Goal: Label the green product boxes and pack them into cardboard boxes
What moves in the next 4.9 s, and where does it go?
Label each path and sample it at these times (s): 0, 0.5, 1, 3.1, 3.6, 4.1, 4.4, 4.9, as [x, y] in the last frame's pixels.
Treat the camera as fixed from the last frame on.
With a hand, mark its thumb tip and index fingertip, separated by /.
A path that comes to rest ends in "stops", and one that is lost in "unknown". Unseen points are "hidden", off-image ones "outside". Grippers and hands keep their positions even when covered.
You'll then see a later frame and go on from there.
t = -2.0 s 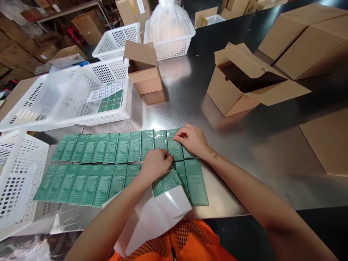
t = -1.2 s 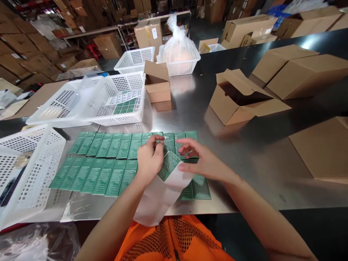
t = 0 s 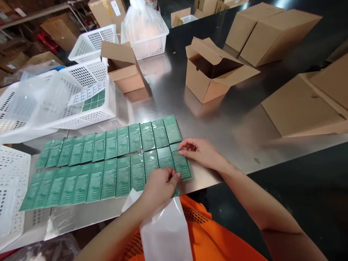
white label backing sheet: [163, 228] [171, 223] [170, 224] hidden outside outside hidden hidden
green label sticker: hidden hidden hidden [147, 116] [154, 114] [160, 113] [169, 120] [171, 125]
right hand: [180, 153]/[178, 148] [182, 154]/[181, 137] [181, 155]/[182, 136] [154, 109]/[161, 113] unknown

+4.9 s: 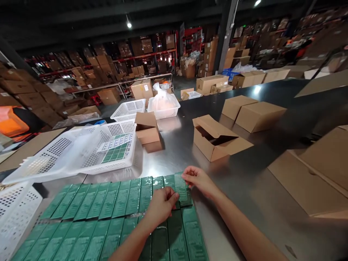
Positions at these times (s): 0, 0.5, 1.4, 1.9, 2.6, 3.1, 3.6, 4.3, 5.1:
left hand: [181, 192]/[174, 202] [182, 197]/[180, 208] [181, 198]/[180, 209] [181, 199]/[180, 208] [180, 200]/[179, 209] [180, 200]/[178, 210] [180, 201]/[179, 211] [180, 198]/[179, 210] [180, 195]/[180, 207]

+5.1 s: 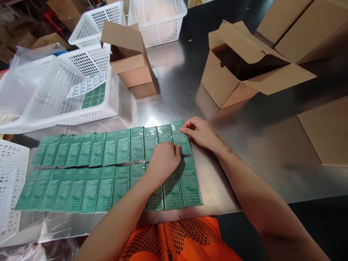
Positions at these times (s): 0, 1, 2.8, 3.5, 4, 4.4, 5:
left hand: [178, 145]/[177, 156] [178, 145]/[173, 140] [21, 162]/[41, 157] [60, 161]/[79, 151] [63, 207]/[40, 191] [102, 204]/[52, 200] [81, 212]/[58, 203]
right hand: [180, 129]/[183, 130] [179, 125]/[177, 122] [175, 157]/[188, 136] unknown

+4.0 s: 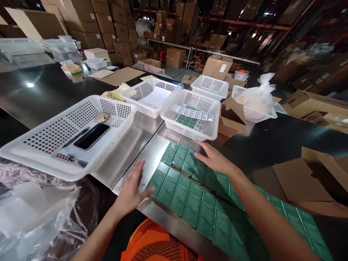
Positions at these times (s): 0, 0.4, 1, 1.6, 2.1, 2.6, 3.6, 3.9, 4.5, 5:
green product box: [170, 153] [170, 153] [170, 153] [160, 147] [136, 145] [154, 148] [158, 144] stops
green product box: [158, 179] [158, 179] [158, 179] [145, 168] [134, 169] [140, 165] [143, 163] stops
green product box: [180, 156] [180, 156] [180, 156] [180, 156] [180, 156] [180, 156] [180, 156] [180, 156] [165, 147] [164, 146]
green product box: [169, 186] [169, 186] [169, 186] [169, 186] [169, 186] [169, 186] [169, 186] [169, 186] [150, 171] [149, 168]
left hand: [152, 182]/[144, 159] [162, 201]/[149, 172] [156, 196]/[146, 175] [143, 185]/[143, 176] [127, 182]/[126, 171] [139, 172]/[135, 164] [144, 172]/[135, 162] [156, 195]/[146, 178] [147, 186]/[145, 181] [147, 182]/[144, 182]
right hand: [196, 152]/[195, 139] [185, 146]/[183, 139] [197, 151]/[199, 145] [165, 142]/[166, 138] [141, 151]/[138, 141] [159, 149]/[151, 148] unknown

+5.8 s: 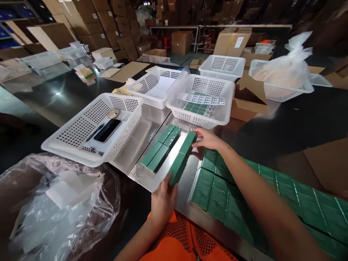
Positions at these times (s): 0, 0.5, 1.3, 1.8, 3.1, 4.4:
green product box: [188, 142] [179, 139] stops
green product box: [177, 168] [166, 162] [169, 166] stops
green product box: [209, 159] [209, 159] [189, 145] [186, 143] stops
green product box: [203, 188] [203, 188] [178, 171] [173, 168] [170, 170] [170, 170]
green product box: hidden hidden hidden hidden [232, 173] [199, 149]
green product box: hidden hidden [235, 208] [235, 208] [235, 208] [188, 182]
left hand: [174, 184]/[169, 174] [163, 176]/[151, 166] [174, 187]/[168, 176] [172, 185]/[160, 174] [176, 195]/[183, 180] [206, 149]/[202, 144]
right hand: [191, 146]/[190, 135] [183, 145]/[184, 128] [192, 149]/[191, 136] [191, 150]/[191, 131] [200, 154]/[207, 129] [183, 203]/[183, 195]

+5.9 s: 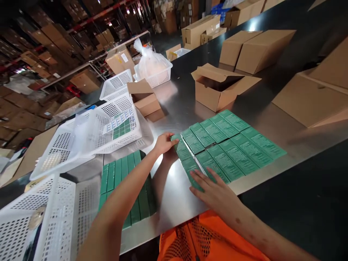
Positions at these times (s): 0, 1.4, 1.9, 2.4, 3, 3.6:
green product box: [181, 147] [149, 163] [147, 166] [145, 153] stops
green product box: [195, 174] hidden hidden [154, 190] stops
green product box: [192, 141] [192, 141] [192, 141] [192, 141] [172, 158] [155, 159]
green product box: [212, 165] [212, 165] [212, 165] [212, 165] [189, 185] [162, 186]
left hand: [177, 139]/[175, 137] [152, 148]/[149, 148] [151, 148]/[150, 149] [171, 139]/[169, 132] [173, 143]/[169, 141] [156, 148]/[153, 143]

